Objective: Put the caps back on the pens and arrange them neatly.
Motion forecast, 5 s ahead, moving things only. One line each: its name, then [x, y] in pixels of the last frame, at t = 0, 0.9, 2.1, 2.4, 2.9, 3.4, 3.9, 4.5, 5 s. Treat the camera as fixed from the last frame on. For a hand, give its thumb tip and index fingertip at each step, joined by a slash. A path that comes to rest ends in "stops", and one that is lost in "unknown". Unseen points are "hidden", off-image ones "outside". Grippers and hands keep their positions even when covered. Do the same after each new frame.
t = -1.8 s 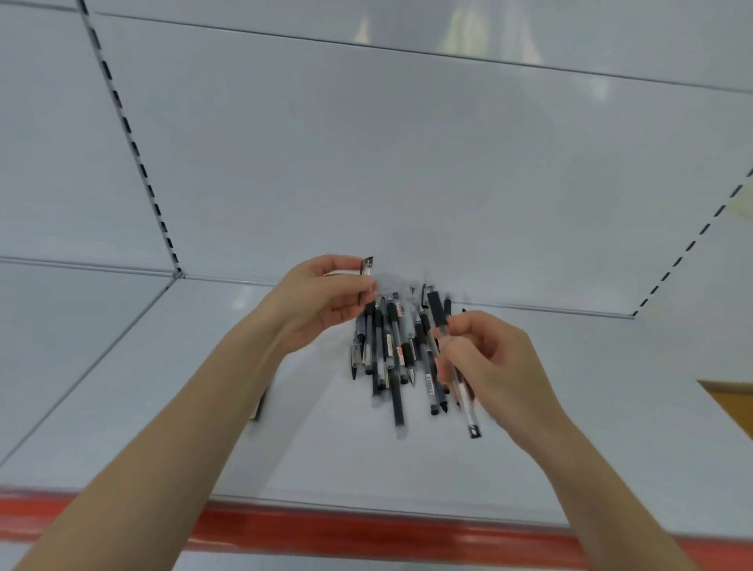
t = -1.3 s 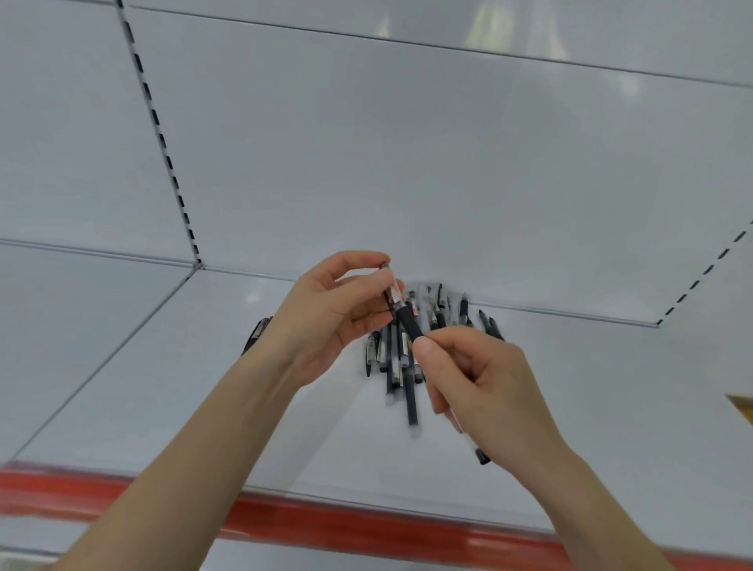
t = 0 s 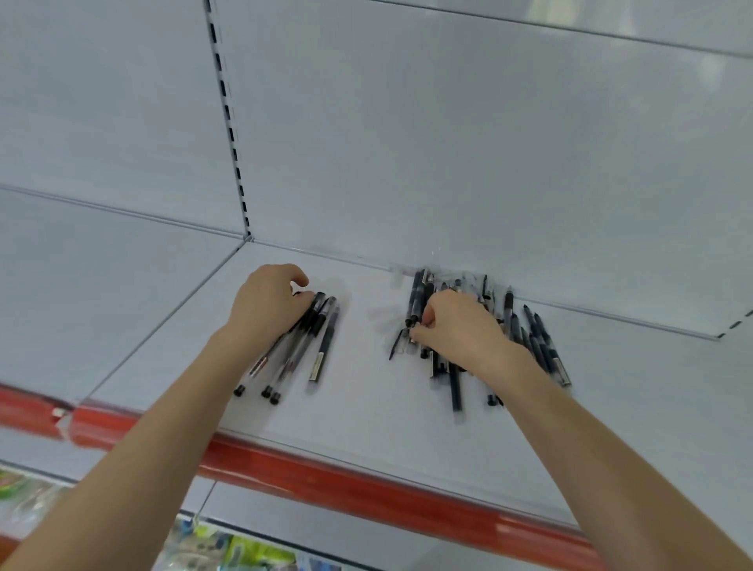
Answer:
dark gel pen with label: hidden hidden [512, 338] [504, 343] [505, 359] [497, 381] [494, 381] [309, 353] [309, 367]
translucent pen cap: hidden hidden hidden hidden [414, 303] [428, 283] [446, 295] hidden hidden
pen cap with black clip: [398, 344] [398, 344] [398, 344] [398, 344] [398, 344] [398, 344] [398, 344] [398, 344] [413, 311]
left hand: [308, 286]/[305, 276] [396, 318]/[392, 319] [405, 323]/[395, 309] [392, 321]/[399, 312] [414, 288]/[418, 278] [415, 269]/[414, 264] [445, 287]/[440, 271] [335, 280]/[343, 273] [377, 293]/[378, 292]
right hand: [420, 326]/[441, 328] [419, 308]/[440, 310] [496, 306]/[493, 299] [493, 310]/[482, 321] [488, 322]/[470, 327] [473, 339]/[454, 339] [465, 326]/[459, 362] [421, 317]/[435, 342] [408, 318]/[421, 329]

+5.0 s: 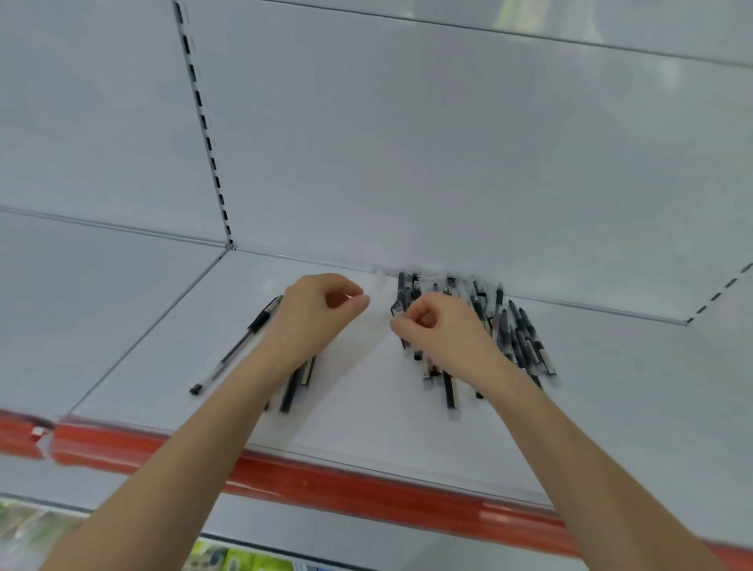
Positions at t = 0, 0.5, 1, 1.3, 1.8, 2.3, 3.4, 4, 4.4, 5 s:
clear pen with black grip: hidden hidden hidden [417, 327] [417, 339] [386, 346] hidden hidden hidden hidden
pen cap with black clip: [397, 311] [542, 331] [544, 342] [538, 338] [507, 253] [442, 297] hidden hidden hidden hidden
dark gel pen with label: hidden hidden hidden hidden hidden hidden [454, 309] [484, 339] [473, 347] [481, 344]
translucent pen cap: hidden hidden hidden hidden hidden hidden hidden [402, 295] [404, 298] [420, 300]
left hand: [361, 294]/[362, 294] [449, 305]/[423, 313] [434, 311]/[421, 312] [438, 313]/[423, 317] [446, 325]/[458, 330] [421, 324]/[428, 351] [383, 305]/[376, 295] [406, 296]/[418, 285] [400, 301]/[418, 284] [431, 312]/[434, 289]
right hand: [392, 318]/[405, 327] [531, 336]/[538, 336] [532, 347]/[537, 348] [526, 341]/[532, 343] [513, 239]/[521, 225] [439, 282]/[448, 273] [449, 324]/[448, 314] [478, 340]/[479, 363] [462, 348]/[466, 369] [476, 345]/[475, 374]

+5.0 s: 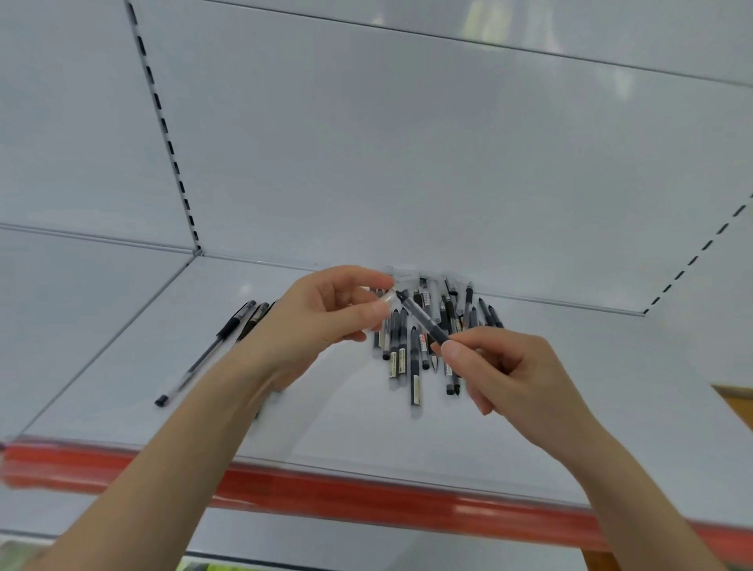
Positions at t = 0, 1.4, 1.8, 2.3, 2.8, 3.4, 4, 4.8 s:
dark gel pen with label: [445, 341] [305, 347] [266, 373] hidden hidden hidden hidden hidden
translucent pen cap: [386, 300] [304, 296] hidden hidden hidden hidden hidden hidden
dark gel pen with label: hidden hidden hidden [379, 309] [443, 321] [438, 342] [443, 369] [303, 402]
translucent pen cap: hidden hidden hidden hidden [385, 287] [377, 282] [400, 288] [331, 335]
left hand: [397, 312]/[399, 289] [308, 277]/[310, 277] [296, 300]/[287, 289] [333, 306]/[333, 296] [385, 294]/[397, 269] [386, 285]/[405, 262] [400, 285]/[399, 270] [342, 330]/[332, 316]
right hand: [440, 343]/[440, 371] [400, 327]/[402, 347] [366, 336]/[386, 336] [401, 318]/[409, 336] [444, 343]/[444, 341] [445, 358]/[435, 361] [436, 364]/[435, 391] [400, 343]/[418, 343]

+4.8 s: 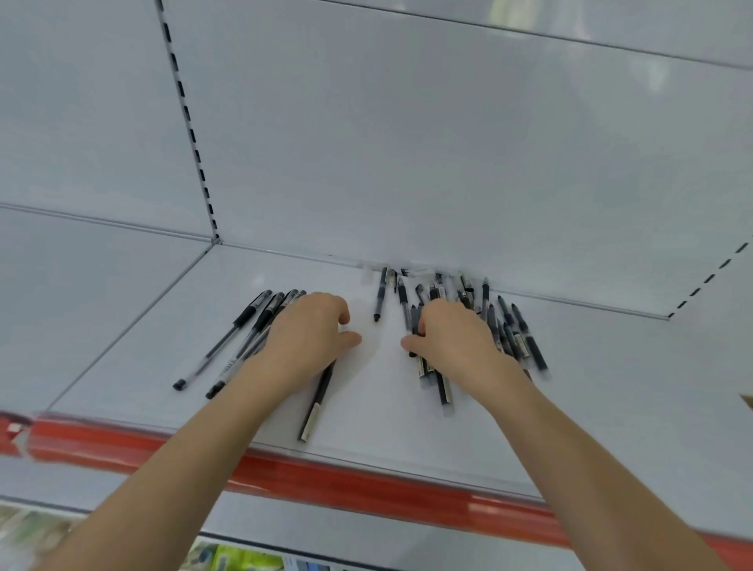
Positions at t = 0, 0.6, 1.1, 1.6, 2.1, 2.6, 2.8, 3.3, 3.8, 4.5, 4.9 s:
dark gel pen with label: [320, 391] [300, 393] stops
translucent pen cap: [346, 326] [311, 348] [311, 348] [311, 348] hidden hidden hidden hidden hidden hidden hidden
dark gel pen with label: hidden [431, 338] [431, 341] [474, 294] [484, 319] [504, 328] [511, 334] [456, 339] [343, 384] [353, 381] [353, 381]
translucent pen cap: hidden hidden hidden [395, 239] [418, 245] [431, 260] [438, 267] [387, 284] [370, 314] [348, 351] [348, 351]
clear pen with black grip: hidden [403, 311] [403, 311] [403, 311] [403, 311] [403, 311] [403, 311] [403, 311] [410, 331] [503, 342] [490, 344]
pen cap with black clip: hidden [390, 279] [390, 279] [390, 279] [390, 279] [390, 279] [390, 279] [390, 279] [390, 279] [403, 259] [413, 244]
left hand: [357, 322]/[347, 308] [376, 270]/[359, 275] [378, 278]/[359, 277] [397, 247]/[393, 239] [417, 244]/[421, 223] [429, 260]/[426, 240] [439, 260]/[433, 248] [387, 269]/[385, 266] [359, 318]/[355, 309] [394, 270]/[395, 268] [417, 238]/[425, 225]
right hand: [415, 337]/[433, 338] [417, 349]/[440, 352] [418, 349]/[447, 353] [454, 301]/[459, 321] [439, 326]/[438, 350] [448, 323]/[442, 350] [451, 324]/[442, 351] [444, 307]/[433, 336] [414, 336]/[428, 343] [488, 361]/[490, 332] [474, 326]/[471, 347]

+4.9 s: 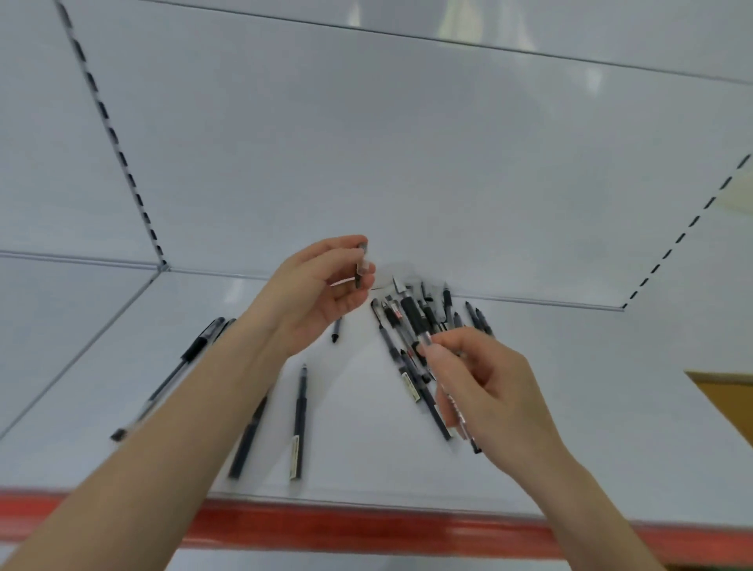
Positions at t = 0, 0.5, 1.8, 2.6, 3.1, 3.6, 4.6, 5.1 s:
clear pen with black grip: [438, 365] [395, 384] [322, 428] [303, 433] stops
pen cap with black clip: [361, 261] [337, 276] hidden hidden hidden hidden hidden hidden
dark gel pen with label: [426, 398] [426, 398] [426, 398] [426, 404] [433, 399] [448, 403] [416, 373] [419, 381]
translucent pen cap: hidden hidden hidden hidden hidden hidden [368, 287] [380, 307]
left hand: [365, 254]/[371, 241] [340, 257]/[338, 247] [322, 334]/[322, 341] [345, 293]/[338, 289] [356, 304]/[350, 301] [391, 282]/[383, 279] [365, 266]/[372, 262] [383, 295]/[380, 285]
right hand: [425, 344]/[423, 367] [385, 358]/[380, 384] [406, 378]/[419, 382] [414, 397]/[426, 393] [419, 382]/[429, 378] [433, 378]/[438, 386] [409, 364]/[409, 390] [403, 359]/[406, 391]

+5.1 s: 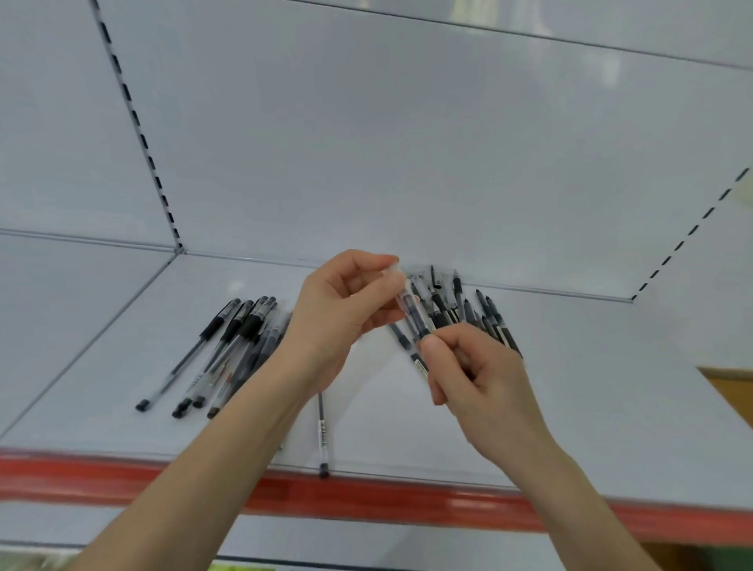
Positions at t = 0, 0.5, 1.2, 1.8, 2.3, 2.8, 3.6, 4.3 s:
dark gel pen with label: [438, 357] [360, 405] [341, 407] stops
translucent pen cap: [401, 286] [368, 326] [335, 367] stops
dark gel pen with label: [409, 350] [409, 350] [469, 345] [485, 338] [459, 316] [451, 338] [425, 362] [365, 397]
translucent pen cap: hidden hidden hidden [430, 265] [412, 260] [382, 264] [386, 298] hidden
left hand: [401, 277]/[400, 267] [355, 322]/[354, 314] [412, 271]/[402, 277] [426, 274]/[431, 264] [408, 274]/[428, 247] [403, 283]/[399, 257] [382, 282]/[386, 270] [357, 321]/[351, 313]
right hand: [420, 338]/[423, 368] [408, 344]/[419, 351] [467, 345]/[469, 355] [479, 343]/[482, 351] [468, 333]/[462, 337] [459, 354]/[457, 369] [413, 352]/[419, 380] [404, 332]/[418, 347]

